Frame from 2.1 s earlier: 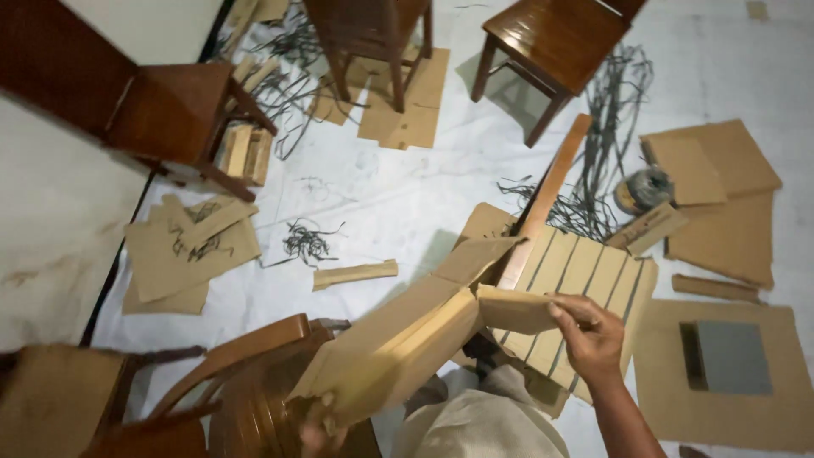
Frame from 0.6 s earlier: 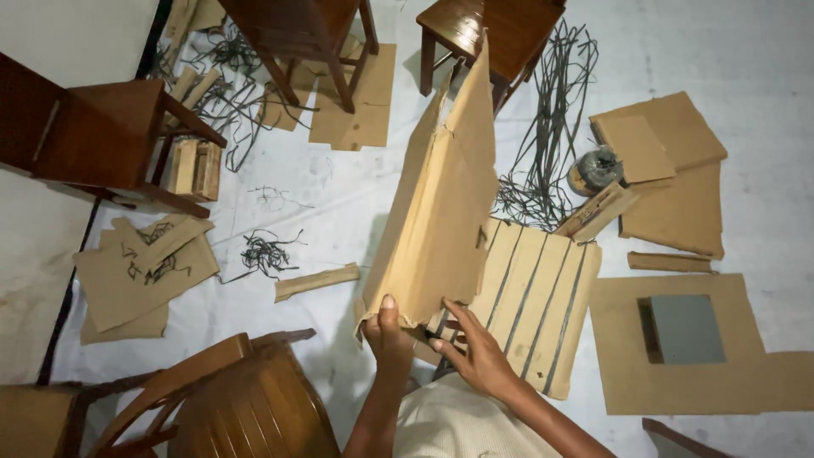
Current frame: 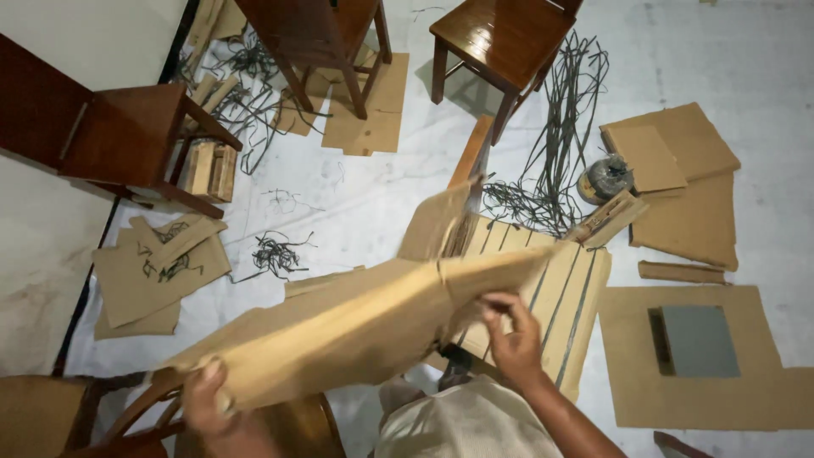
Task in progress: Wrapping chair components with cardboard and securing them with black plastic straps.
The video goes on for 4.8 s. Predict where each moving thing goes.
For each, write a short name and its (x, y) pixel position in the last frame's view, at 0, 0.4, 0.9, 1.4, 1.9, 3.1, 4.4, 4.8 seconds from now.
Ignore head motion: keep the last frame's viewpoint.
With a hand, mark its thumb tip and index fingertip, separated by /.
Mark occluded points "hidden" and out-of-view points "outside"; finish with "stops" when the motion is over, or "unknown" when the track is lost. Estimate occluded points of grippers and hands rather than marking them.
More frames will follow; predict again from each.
large folded cardboard sheet: (356, 324) (323, 337) (334, 358) (357, 368) (402, 364) (355, 364) (459, 371) (503, 312)
left hand: (224, 378)/(226, 355) (210, 346)/(225, 300) (256, 286)/(255, 297) (299, 256)/(301, 271) (391, 235)/(377, 250) (403, 300)/(388, 297) (481, 308)/(482, 256) (450, 314)/(458, 283)
right hand: (483, 312)/(487, 292) (493, 317)/(468, 309) (406, 424)/(396, 414) (462, 388)/(456, 369) (472, 397)/(473, 364) (418, 335)/(430, 294) (492, 336)/(484, 322) (536, 261)/(530, 253)

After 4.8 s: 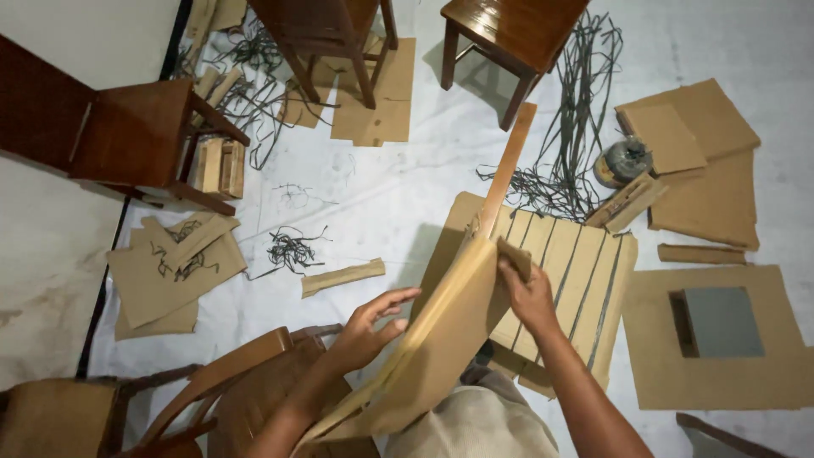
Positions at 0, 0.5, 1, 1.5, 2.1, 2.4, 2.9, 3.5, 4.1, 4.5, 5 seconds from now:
large folded cardboard sheet: (432, 331) (492, 239) (467, 225) (467, 215) (481, 211) (393, 249) stops
left hand: (404, 322)/(414, 289) (403, 338)/(411, 314) (451, 330)/(424, 283) (444, 313)/(424, 276) (416, 367)/(413, 349) (361, 410)/(360, 411) (367, 383)/(366, 385) (405, 416)/(405, 413) (455, 408)/(452, 406) (497, 373)/(496, 375) (521, 378)/(510, 379)
right hand: (502, 262)/(498, 254) (537, 151)/(533, 145) (460, 285)/(476, 255) (452, 298)/(462, 270) (448, 340)/(470, 310) (457, 391)/(469, 368) (478, 427)/(483, 424) outside outside outside outside

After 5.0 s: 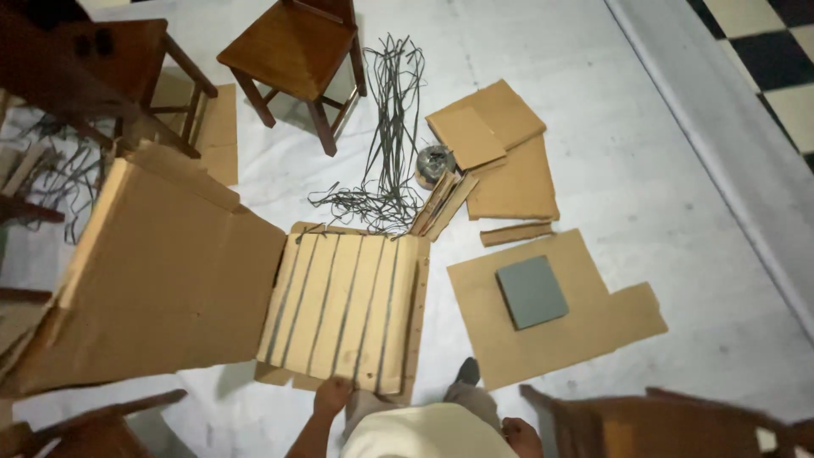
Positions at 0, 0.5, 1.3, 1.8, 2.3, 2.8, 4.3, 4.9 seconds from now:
left hand: (355, 377)/(350, 381) (422, 366)/(419, 364) (424, 287)/(422, 290) (425, 259)/(424, 265) (461, 262)/(459, 268) (429, 193)/(429, 197) (402, 172)/(402, 176) (409, 186)/(406, 186)
right hand: (505, 422)/(502, 423) (547, 371)/(553, 371) (554, 296)/(550, 307) (528, 240)/(529, 245) (518, 195)/(520, 199) (462, 178)/(461, 178) (455, 186)/(449, 184) (454, 188)/(447, 186)

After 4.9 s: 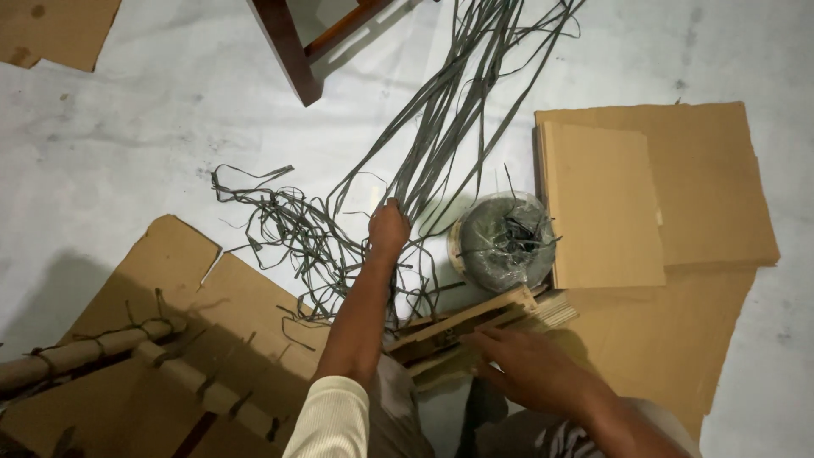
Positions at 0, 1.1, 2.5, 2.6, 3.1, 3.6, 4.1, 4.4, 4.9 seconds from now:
bunch of black plastic straps: (426, 153) (429, 144) (421, 155) (437, 200) outside hidden hidden hidden hidden
left hand: (401, 214)/(397, 210) (411, 188)/(403, 192) (410, 254)/(393, 249) (433, 314)/(428, 302) outside unknown
right hand: (478, 372)/(465, 334) (477, 372)/(467, 341) (447, 436)/(457, 381) outside/(477, 413) outside unknown

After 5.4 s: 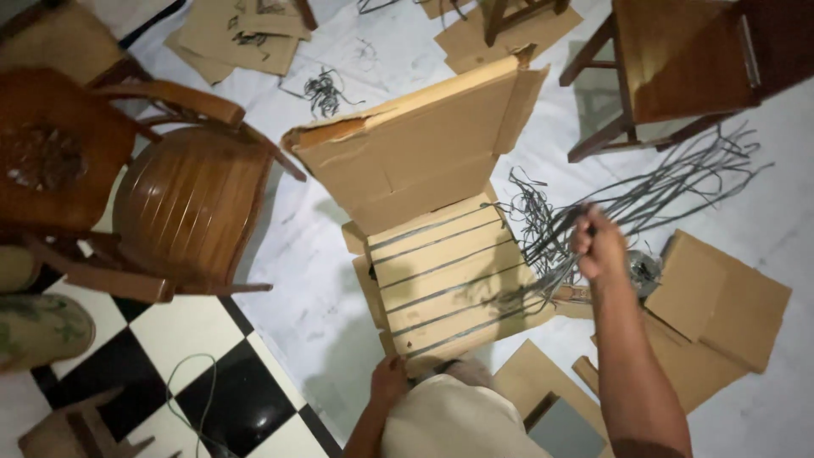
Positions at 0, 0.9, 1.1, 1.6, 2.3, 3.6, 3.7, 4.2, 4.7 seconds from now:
bunch of black plastic straps: (560, 248) (473, 281) (466, 283) (461, 280) (464, 279) (468, 271) (468, 270) (474, 261) (500, 216)
single black plastic strap: hidden hidden hidden hidden hidden hidden hidden (447, 297) (416, 295)
left hand: (402, 357)/(400, 357) (419, 308)/(416, 319) (442, 315)/(437, 325) (435, 311)/(432, 321) (433, 308)/(432, 313) (429, 299)/(432, 301) (425, 302)/(429, 302) (406, 331)/(414, 319) (386, 283)/(391, 280)
right hand: (592, 211)/(583, 211) (449, 306)/(435, 302) (440, 317)/(434, 310) (428, 329)/(437, 320) (439, 345)/(435, 343) (442, 324)/(440, 320) (442, 319)/(439, 314) (454, 296)/(449, 291) (450, 316)/(435, 313)

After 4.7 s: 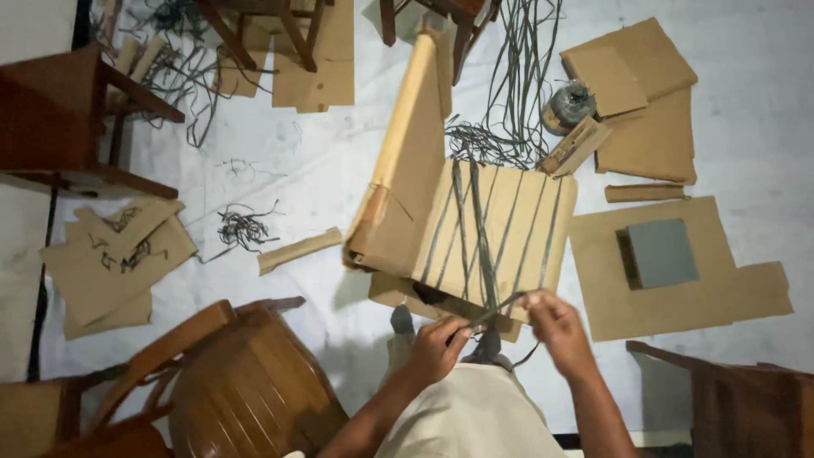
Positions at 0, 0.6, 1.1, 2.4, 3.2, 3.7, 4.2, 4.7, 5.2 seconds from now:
large folded cardboard sheet: (404, 165) (404, 165) (404, 165) (428, 173) (426, 168) (422, 165) (421, 167) (422, 175) (422, 175)
single black plastic strap: (493, 312) (411, 290) (410, 217) (455, 45) (457, 38) (447, 39) (451, 35) (459, 71) (459, 71)
left hand: (466, 330)/(465, 323) (351, 301)/(353, 295) (356, 223)/(352, 218) (430, 86)/(443, 76) (432, 77)/(446, 71) (420, 69)/(438, 57) (424, 70)/(444, 69) (422, 64)/(441, 67) (422, 62)/(446, 73)
right hand: (531, 296)/(518, 306) (463, 277)/(458, 274) (462, 199)/(458, 194) (449, 74)/(452, 69) (450, 59)/(453, 58) (447, 69)/(446, 65) (452, 64)/(455, 66) (491, 87)/(462, 107) (493, 81)/(460, 109)

